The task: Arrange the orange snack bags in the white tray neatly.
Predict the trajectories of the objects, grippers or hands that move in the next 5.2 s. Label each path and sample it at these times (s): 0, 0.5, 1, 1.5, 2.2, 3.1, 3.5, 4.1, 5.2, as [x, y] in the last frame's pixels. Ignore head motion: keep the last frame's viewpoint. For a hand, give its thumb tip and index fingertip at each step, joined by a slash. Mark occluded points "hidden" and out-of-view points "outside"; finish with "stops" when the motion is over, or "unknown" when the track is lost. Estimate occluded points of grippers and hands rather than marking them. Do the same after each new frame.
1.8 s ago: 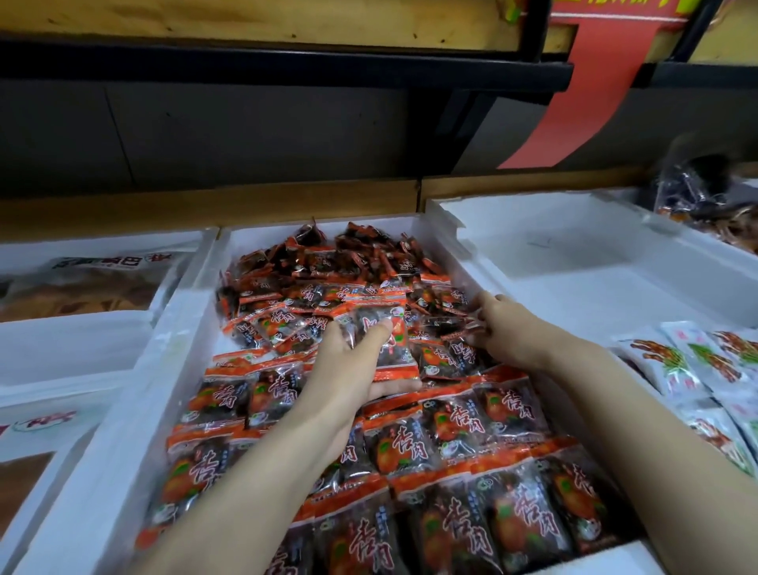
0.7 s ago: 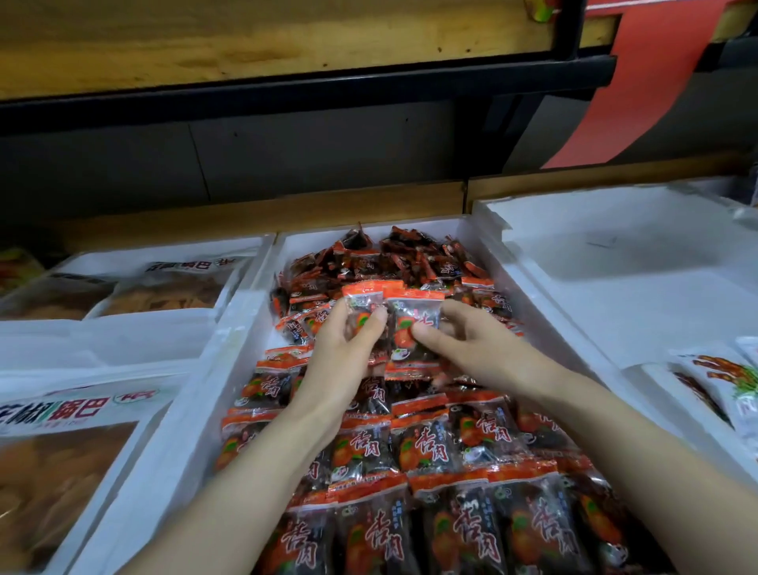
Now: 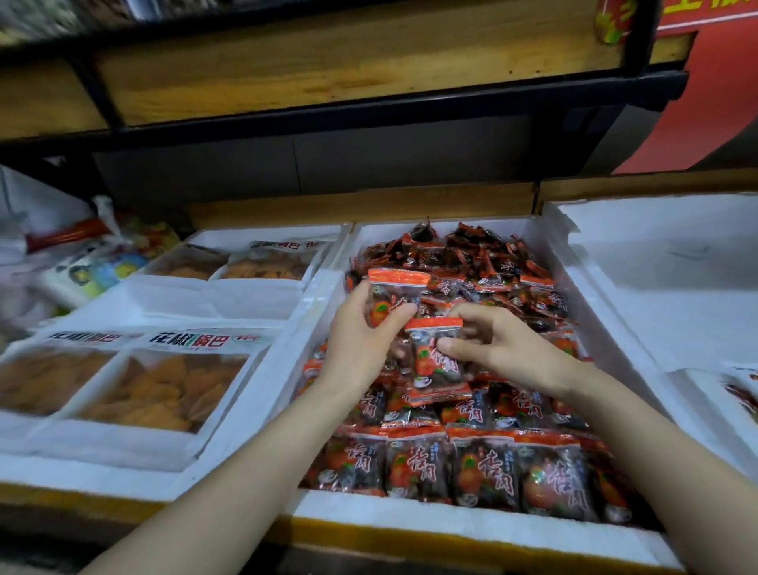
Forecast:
orange snack bag: [436, 359] [311, 402] [298, 438] stops
orange snack bag: [394, 299] [232, 318] [234, 372] [331, 375] [348, 445] stops
orange snack bag: hidden hidden hidden hidden hidden hidden [392, 303] [367, 277] [333, 285]
orange snack bag: hidden hidden hidden hidden hidden hidden [436, 286] [398, 235] [351, 266]
left hand: [412, 298]/[407, 282] [241, 320]/[236, 297] [222, 385]/[217, 332] [288, 394]/[293, 379] [318, 446]/[330, 402] [395, 294]/[390, 268] [403, 308]/[385, 281] [365, 267]/[372, 273] [364, 273]/[358, 265]
right hand: [430, 337]/[434, 338] [310, 389]/[323, 384] [295, 425]/[305, 391] [328, 345]/[337, 355] [327, 468]/[330, 424] [449, 295]/[445, 267] [435, 301]/[453, 276] [391, 224]/[400, 213] [343, 255]/[346, 250]

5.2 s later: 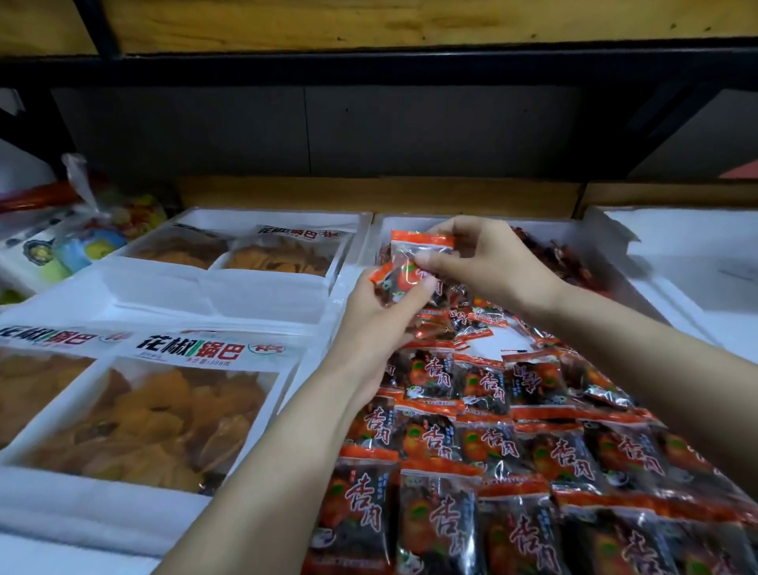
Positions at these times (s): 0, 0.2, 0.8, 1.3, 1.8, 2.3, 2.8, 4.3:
orange snack bag: [388, 288] [357, 277] [351, 283] [345, 281] [355, 282] [324, 259] [327, 263] [346, 322]
orange snack bag: [417, 267] [386, 257] [382, 267] [371, 272] [377, 272] [336, 252] [338, 256] [361, 308]
orange snack bag: hidden [427, 325] [429, 325] [440, 233] [418, 258] [366, 237] [370, 244] [409, 304]
orange snack bag: hidden hidden hidden hidden [410, 320] [397, 311] [394, 314] [525, 513]
left hand: [435, 277]/[419, 264] [404, 262]/[381, 252] [397, 267]/[374, 255] [387, 273]/[365, 265] [414, 253]/[390, 266] [376, 240]/[353, 236] [381, 241]/[353, 239] [421, 306]/[392, 285]
right hand: [411, 252]/[413, 245] [439, 221]/[440, 206] [425, 335]/[439, 330] [438, 234]/[437, 232] [412, 257]/[419, 245] [401, 305]/[402, 308] [379, 331]/[401, 344] [510, 437]/[534, 473]

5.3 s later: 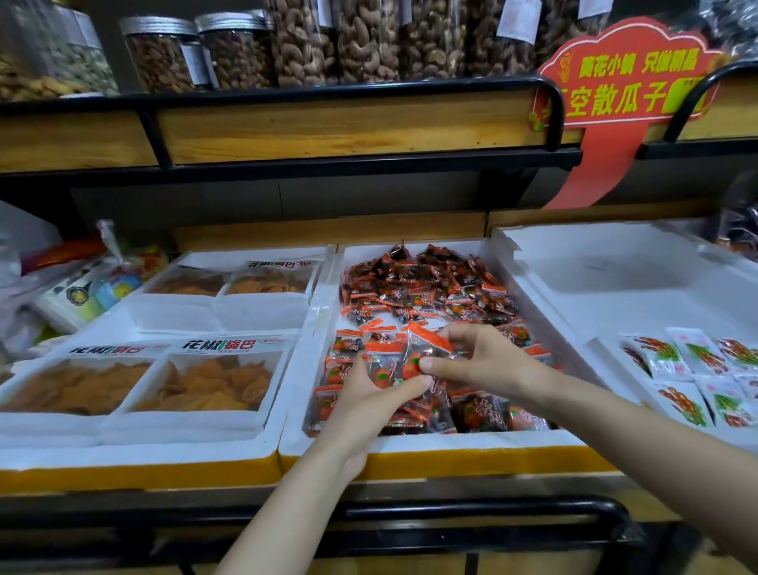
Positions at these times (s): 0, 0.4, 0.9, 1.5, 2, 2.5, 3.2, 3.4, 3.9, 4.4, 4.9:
orange snack bag: [379, 370] [381, 361] [409, 366] [422, 376] [430, 387] [450, 367] [470, 376] [479, 382] [473, 385] [474, 404] [475, 406]
orange snack bag: [386, 359] [398, 358] [426, 366] [436, 374] [474, 382] [574, 390] [568, 401] stops
orange snack bag: [424, 358] [470, 314] [528, 394] [521, 404] stops
left hand: [434, 375]/[406, 344] [422, 339]/[392, 319] [454, 342]/[413, 319] [455, 359]/[444, 345] [465, 365]/[451, 343] [471, 351]/[464, 341] [475, 349]/[479, 365] [482, 355]/[480, 363] [450, 413]/[451, 392] [445, 413]/[450, 398] [439, 371]/[442, 356]
right hand: [418, 362]/[417, 358] [472, 309]/[469, 312] [519, 380]/[522, 360] [500, 346]/[500, 314] [466, 372]/[460, 368] [570, 365]/[567, 356] [531, 341]/[520, 314] [485, 355]/[483, 349] [469, 354]/[469, 348] [470, 414]/[450, 385] [471, 328]/[463, 322]

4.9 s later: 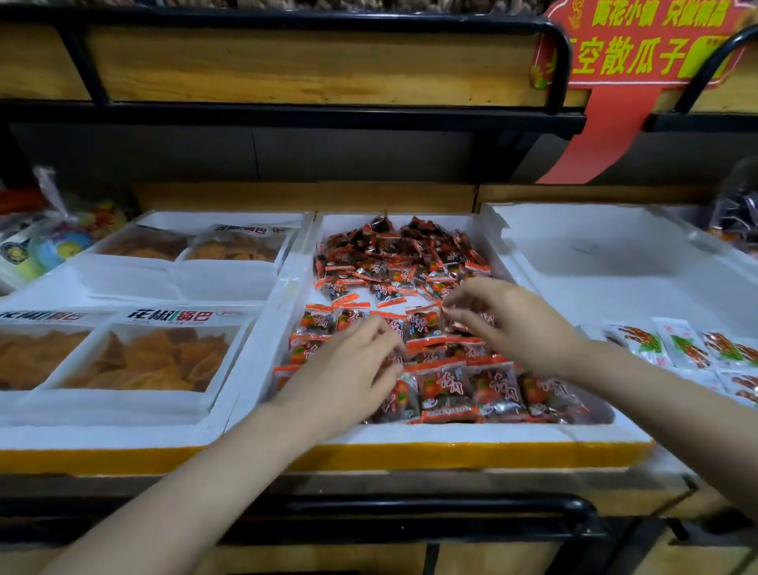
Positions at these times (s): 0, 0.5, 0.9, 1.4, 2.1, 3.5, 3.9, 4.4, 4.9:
bunch of orange snack bags: hidden hidden [377, 275] [374, 249] [340, 254] [308, 251] [309, 250] [303, 260] [307, 261]
orange snack bag: hidden [386, 293] [386, 293] [386, 293] [386, 293] [386, 293] [386, 293] [375, 251] [323, 241]
left hand: [408, 355]/[413, 338] [367, 275]/[367, 248] [375, 285]/[385, 255] [374, 253]/[372, 249] [334, 252]/[351, 243] [324, 239]/[305, 235] [325, 242]/[308, 232] [317, 247]/[300, 242] [326, 219]/[304, 232]
right hand: [446, 309]/[439, 302] [417, 283]/[415, 257] [398, 295]/[394, 262] [395, 249]/[395, 244] [347, 218]/[341, 241] [340, 246]/[336, 233] [378, 297]/[384, 270] [367, 250]/[377, 244] [320, 239]/[333, 223]

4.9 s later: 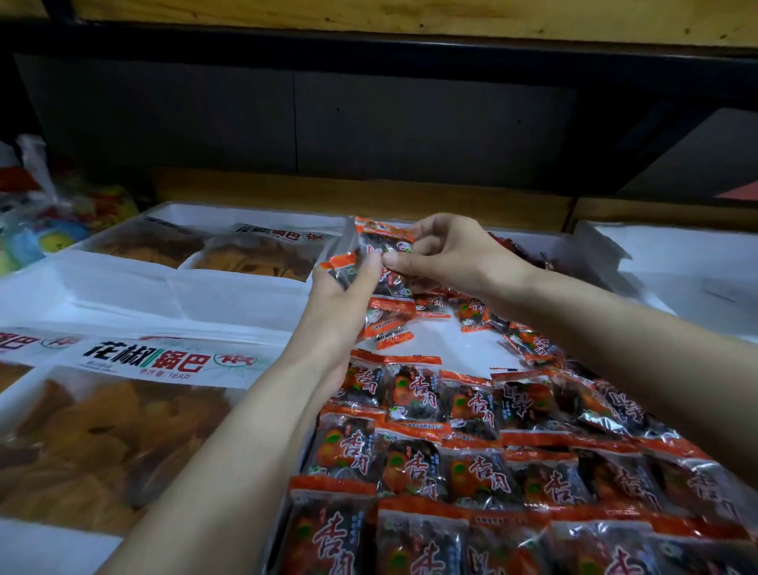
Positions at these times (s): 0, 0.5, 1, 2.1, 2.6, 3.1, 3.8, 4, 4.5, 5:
bunch of orange snack bags: [355, 290] [319, 271] [323, 276] [323, 276] [329, 277] [331, 278] stops
orange snack bag: [386, 263] [337, 242] [342, 248] [345, 250] [351, 252] [355, 252] [356, 252] [355, 253] [355, 254] [364, 258]
orange snack bag: [388, 331] [390, 322] [389, 327] [373, 337] [368, 342] stops
orange snack bag: hidden hidden hidden [422, 345] [422, 345] [422, 345] [404, 340] [405, 346] [407, 347] [406, 353]
orange snack bag: hidden hidden hidden hidden [412, 280] [460, 347] [459, 356] stops
left hand: [398, 230]/[353, 244] [355, 236]/[326, 239] [364, 244]/[330, 243] [364, 246]/[334, 245] [372, 250]/[341, 250] [377, 250]/[342, 246] [376, 252]/[345, 251] [376, 251]/[345, 251] [378, 251]/[347, 252] [383, 255]/[354, 254]
right hand: [380, 259]/[399, 236] [402, 306]/[408, 287] [389, 320]/[412, 312] [382, 329]/[397, 288] [405, 269]/[413, 256] [433, 341]/[421, 302] [382, 333]/[381, 319] [376, 338]/[391, 328] [400, 342]/[402, 340] [435, 334]/[453, 342]

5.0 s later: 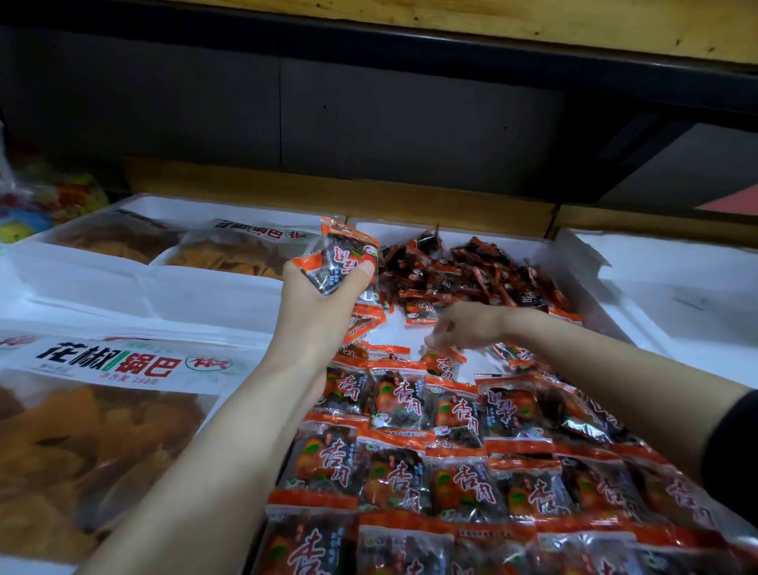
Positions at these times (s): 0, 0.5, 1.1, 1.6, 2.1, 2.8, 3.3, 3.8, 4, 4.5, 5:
bunch of orange snack bags: [320, 282] [330, 287] [340, 290] [357, 287] [406, 283] [392, 288] [389, 290] [400, 299] [399, 297] [403, 299] [417, 309]
orange snack bag: [351, 258] [362, 266] [370, 269] [388, 271] [441, 270] [426, 274] [428, 274] [436, 285] [434, 285] [437, 286] [450, 298]
orange snack bag: hidden [515, 359] [515, 359] [523, 350] [491, 351] [477, 345] [477, 362] stops
orange snack bag: hidden hidden hidden hidden hidden hidden hidden [531, 360] [525, 359] [513, 362] [512, 363]
left hand: [371, 256]/[340, 254] [382, 268]/[351, 261] [392, 272]/[360, 264] [407, 272]/[379, 263] [466, 269]/[416, 253] [448, 275]/[407, 256] [453, 269]/[389, 248] [459, 284]/[395, 252] [455, 288]/[410, 265] [458, 286]/[407, 268] [468, 296]/[402, 267]
right hand: [421, 338]/[438, 347] [434, 340]/[432, 341] [439, 344]/[429, 346] [498, 334]/[494, 323] [488, 367]/[476, 335] [469, 372]/[455, 339] [466, 369]/[451, 339] [538, 376]/[509, 359] [532, 375]/[520, 365] [511, 349]/[502, 332] [551, 360]/[547, 345]

